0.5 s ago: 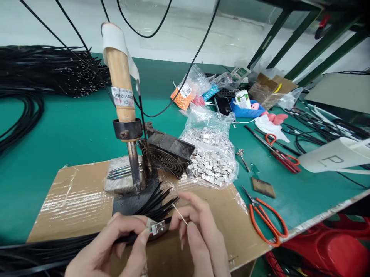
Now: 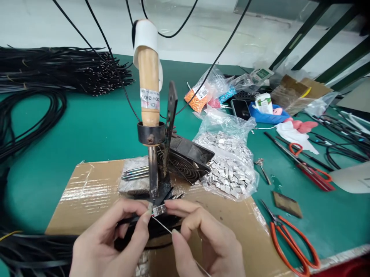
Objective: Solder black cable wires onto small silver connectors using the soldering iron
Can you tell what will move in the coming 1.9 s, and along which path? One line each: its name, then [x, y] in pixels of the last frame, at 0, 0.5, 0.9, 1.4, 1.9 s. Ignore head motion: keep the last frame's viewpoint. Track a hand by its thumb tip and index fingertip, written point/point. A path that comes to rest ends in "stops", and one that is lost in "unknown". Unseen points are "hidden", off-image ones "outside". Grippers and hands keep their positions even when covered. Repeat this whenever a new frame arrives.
solder wire: [176, 237] [178, 226] [177, 225] stops
bunch of black cables: [128, 231] [128, 222] [128, 222] stops
small silver connector: [158, 209] [158, 200] stops
left hand: [143, 215]/[142, 218] [145, 204]/[144, 208] [146, 201]/[145, 205] [141, 207]/[143, 210] [142, 207]/[145, 210]
right hand: [175, 232]/[180, 249] [170, 223]/[175, 238] [170, 224]/[173, 235] [171, 224]/[175, 235] [172, 221]/[175, 236]

